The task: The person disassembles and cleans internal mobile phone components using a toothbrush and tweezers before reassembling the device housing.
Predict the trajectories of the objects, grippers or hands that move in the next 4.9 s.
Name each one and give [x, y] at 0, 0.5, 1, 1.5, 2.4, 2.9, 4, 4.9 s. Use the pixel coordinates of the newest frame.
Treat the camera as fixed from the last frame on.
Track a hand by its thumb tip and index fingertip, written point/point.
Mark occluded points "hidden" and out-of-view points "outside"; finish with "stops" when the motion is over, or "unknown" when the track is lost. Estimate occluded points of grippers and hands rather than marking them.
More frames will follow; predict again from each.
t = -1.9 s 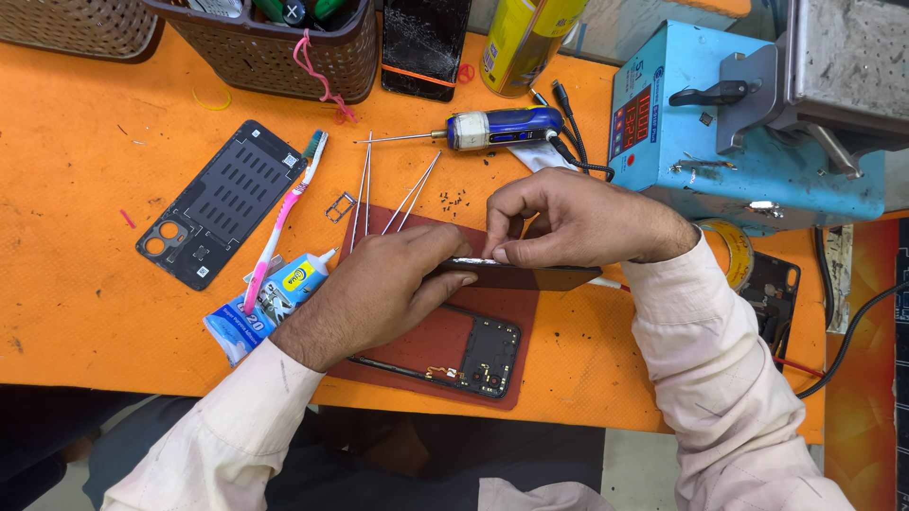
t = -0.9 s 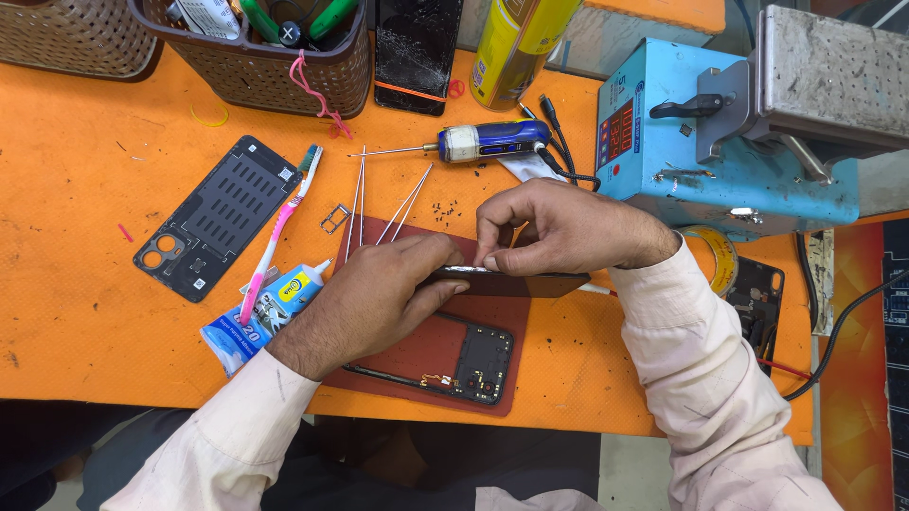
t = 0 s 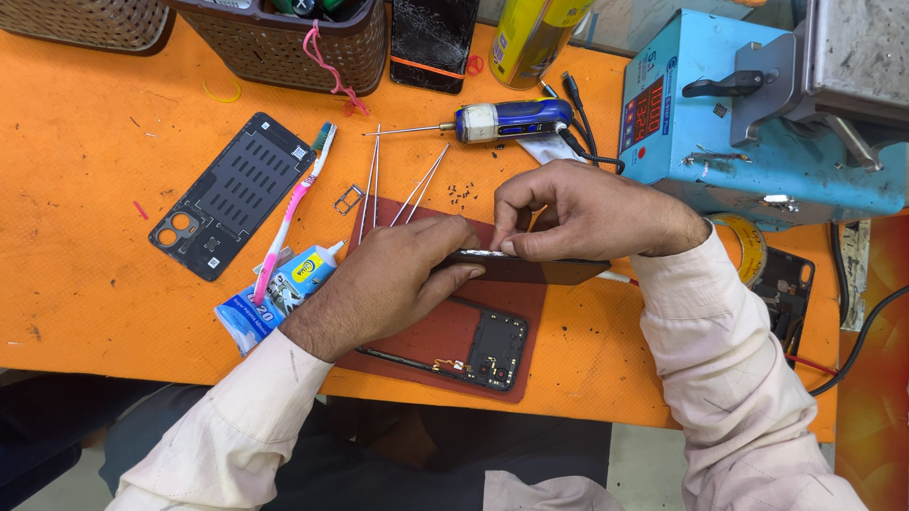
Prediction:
opened phone body with battery: [525, 265] [525, 260] [563, 242] [568, 252] [558, 261] stops
black phone midframe: [440, 339] [440, 339] [440, 339] [440, 339] [440, 339] [422, 331] [419, 322] [417, 317]
pink and white toothbrush: [290, 212] [290, 212] [290, 212] [290, 212] [290, 212] [278, 212] [341, 385] [285, 391]
left hand: [475, 276]/[467, 249] [480, 273]/[469, 247] [352, 208]/[305, 153] [282, 202]/[251, 177] [285, 308]/[250, 285] [293, 219]/[270, 194] [341, 392]/[330, 380] [299, 389]/[279, 378]
right hand: [505, 256]/[505, 251] [527, 275]/[525, 247] [575, 268]/[579, 254] [557, 286]/[559, 262] [406, 381]/[410, 310] [405, 388]/[417, 361] [406, 369]/[407, 309] [404, 361]/[401, 295]

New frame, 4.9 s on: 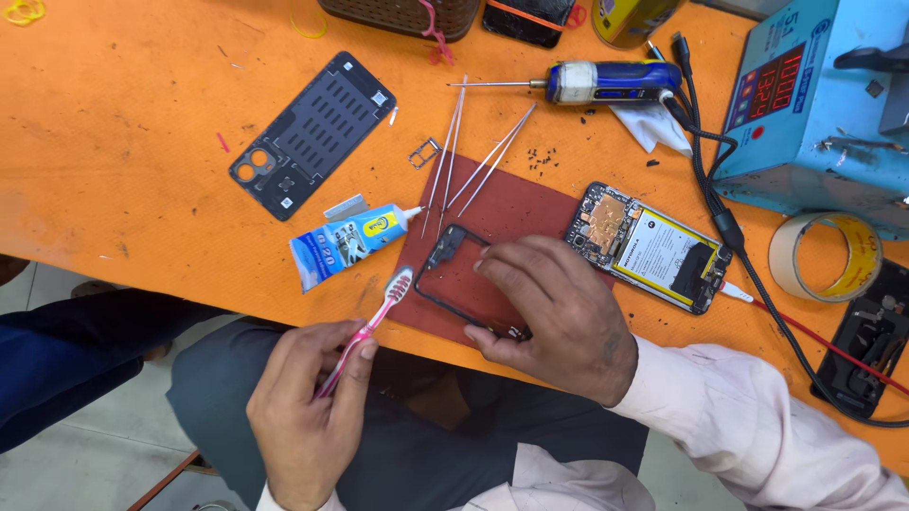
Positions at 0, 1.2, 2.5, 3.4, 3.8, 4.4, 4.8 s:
black phone midframe: [493, 288] [495, 319] [510, 331] [518, 317] [527, 306] [533, 288] [517, 272]
pink and white toothbrush: [358, 341] [413, 359] [439, 348] [433, 327] [435, 318] [438, 302] [450, 307]
left hand: [369, 341]/[351, 326] [415, 361]/[398, 330] [436, 350]/[422, 325] [433, 327]/[421, 303] [431, 329]/[420, 305] [427, 331]/[434, 291] [441, 335]/[478, 286]
right hand: [474, 331]/[484, 264] [486, 340]/[498, 316] [510, 340]/[519, 329] [522, 327]/[532, 304] [539, 328]/[553, 312] [576, 353]/[585, 332] [553, 346]/[566, 329]

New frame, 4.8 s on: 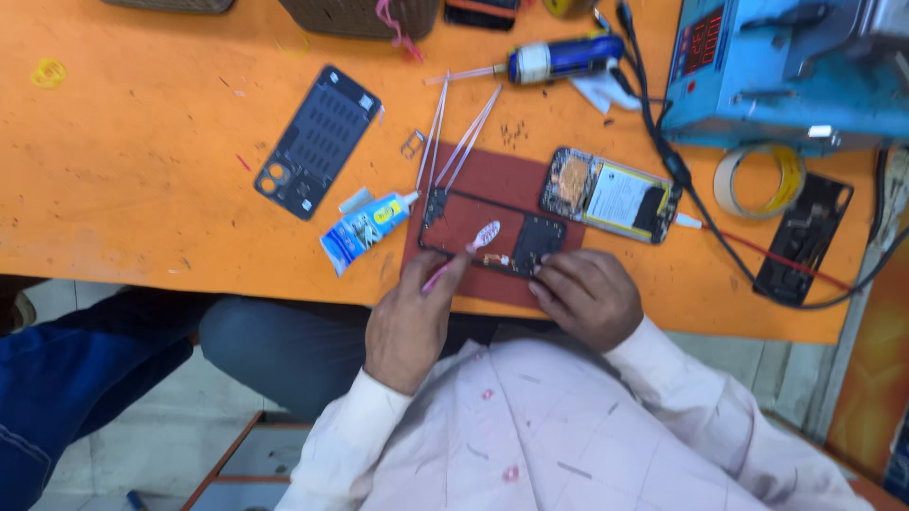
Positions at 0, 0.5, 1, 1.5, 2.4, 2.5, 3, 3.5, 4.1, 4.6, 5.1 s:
black phone midframe: [491, 234] [493, 236] [494, 236] [491, 236] [495, 267] [495, 268] [493, 270] [490, 278] stops
pink and white toothbrush: [443, 271] [480, 279] [442, 251] [451, 232] [438, 185] [434, 188] [379, 291] [369, 306] [388, 299] [395, 295] [362, 303]
long perforated steel tweezers: [433, 138] [433, 138] [433, 138] [433, 138] [429, 136] [418, 137] [413, 145] stops
left hand: [444, 290]/[465, 249] [475, 307]/[505, 255] [442, 268]/[462, 216] [447, 248]/[471, 201] [442, 180]/[418, 180] [443, 192]/[416, 155] [389, 305]/[405, 258] [371, 319]/[406, 284] [382, 318]/[423, 279] [390, 309]/[430, 272] [360, 319]/[389, 279]
right hand: [535, 283]/[541, 269] [536, 285]/[544, 264] [537, 286]/[543, 270] [500, 298]/[503, 268] [517, 297]/[513, 284] [519, 297]/[514, 286] [521, 297]/[516, 282] [525, 290]/[518, 262] stops

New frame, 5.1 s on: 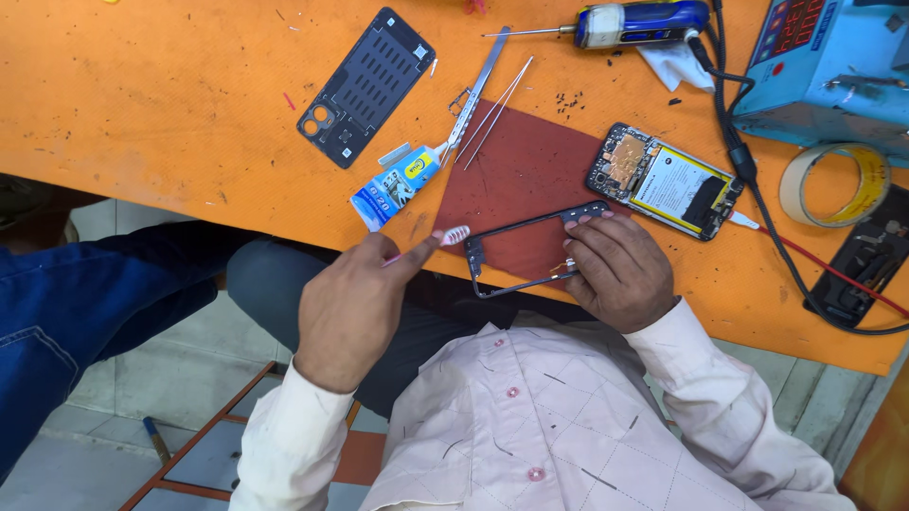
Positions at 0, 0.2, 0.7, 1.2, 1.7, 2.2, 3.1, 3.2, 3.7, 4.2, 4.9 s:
black phone midframe: [541, 250] [541, 250] [540, 250] [527, 275] [532, 272] [535, 272] [532, 272] [530, 271] [534, 266] [531, 292] [571, 296]
pink and white toothbrush: [402, 257] [411, 276] [416, 261] [458, 259] [474, 254] [522, 237] [494, 248] [459, 262] [516, 234] [426, 274] [512, 317]
left hand: [398, 272]/[432, 236] [416, 288]/[452, 257] [414, 279]/[447, 241] [450, 281]/[497, 243] [459, 282]/[507, 237] [520, 260]/[560, 215] [486, 268]/[530, 233] [453, 279]/[492, 247] [510, 252]/[553, 215] [430, 276]/[436, 248] [520, 318]/[532, 302]
right hand: [569, 263]/[571, 241] [559, 264]/[569, 237] [567, 262]/[568, 240] [552, 286]/[566, 266] [564, 274]/[568, 259] [564, 277]/[569, 260] [559, 280]/[565, 262] [558, 274]/[565, 261] [561, 276]/[564, 259] [562, 269]/[567, 262] [571, 271]/[566, 277]

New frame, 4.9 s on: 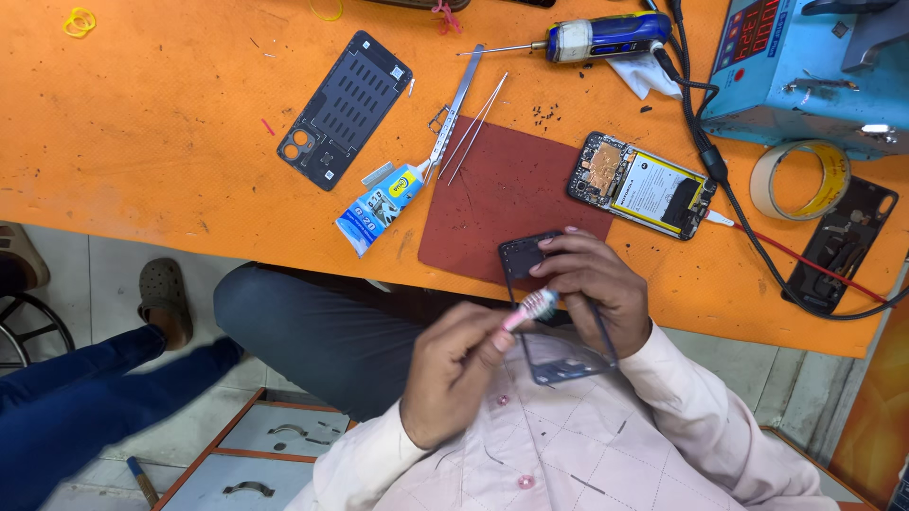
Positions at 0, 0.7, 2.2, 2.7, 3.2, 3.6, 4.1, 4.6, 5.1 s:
black phone midframe: [557, 308] [574, 310] [572, 310] [568, 310] [566, 310] [567, 308] [566, 307] [557, 304] [532, 268]
pink and white toothbrush: [500, 334] [487, 260] [478, 259] [448, 280] [455, 292] [453, 280] [455, 285] [461, 267] [440, 246]
left hand: [508, 334]/[519, 318] [485, 274]/[515, 241] [477, 275]/[512, 244] [451, 297]/[482, 256] [450, 315]/[482, 273] [456, 297]/[486, 256] [457, 300]/[486, 261] [472, 265]/[477, 237] [457, 247]/[448, 227]
right hand: [556, 284]/[551, 289] [567, 271]/[558, 284] [563, 271]/[556, 287] [564, 272]/[554, 287] [563, 273]/[553, 286] [562, 272]/[550, 284] [563, 277]/[548, 282] [551, 277]/[537, 284] [602, 254]/[582, 237]

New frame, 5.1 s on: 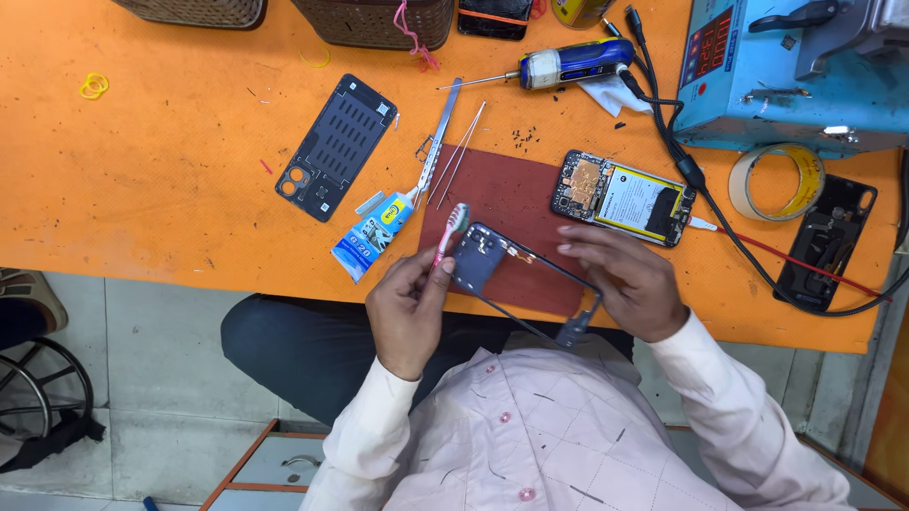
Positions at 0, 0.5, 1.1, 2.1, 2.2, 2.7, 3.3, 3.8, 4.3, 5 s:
black phone midframe: [525, 282] [516, 281] [509, 266] stops
pink and white toothbrush: [435, 267] [437, 265] [364, 194] [381, 176] stops
thin steel tweezers: [457, 153] [457, 153] [457, 153] [479, 130] [473, 136] [421, 269] [464, 284] [462, 280] [465, 280] [470, 287]
left hand: [449, 265]/[440, 248] [449, 273]/[461, 233] [363, 207]/[355, 172] [474, 150]/[474, 110] [472, 169]/[462, 117] [441, 250]/[431, 243] [481, 266]/[477, 261] [478, 260]/[472, 254] [479, 260]/[475, 254] [486, 267]/[483, 260]
right hand: [586, 264]/[565, 249] [491, 327]/[496, 262] [510, 309]/[495, 260] [531, 306]/[533, 259] [528, 307]/[532, 261] [499, 301]/[509, 252] [495, 298]/[500, 253] stops

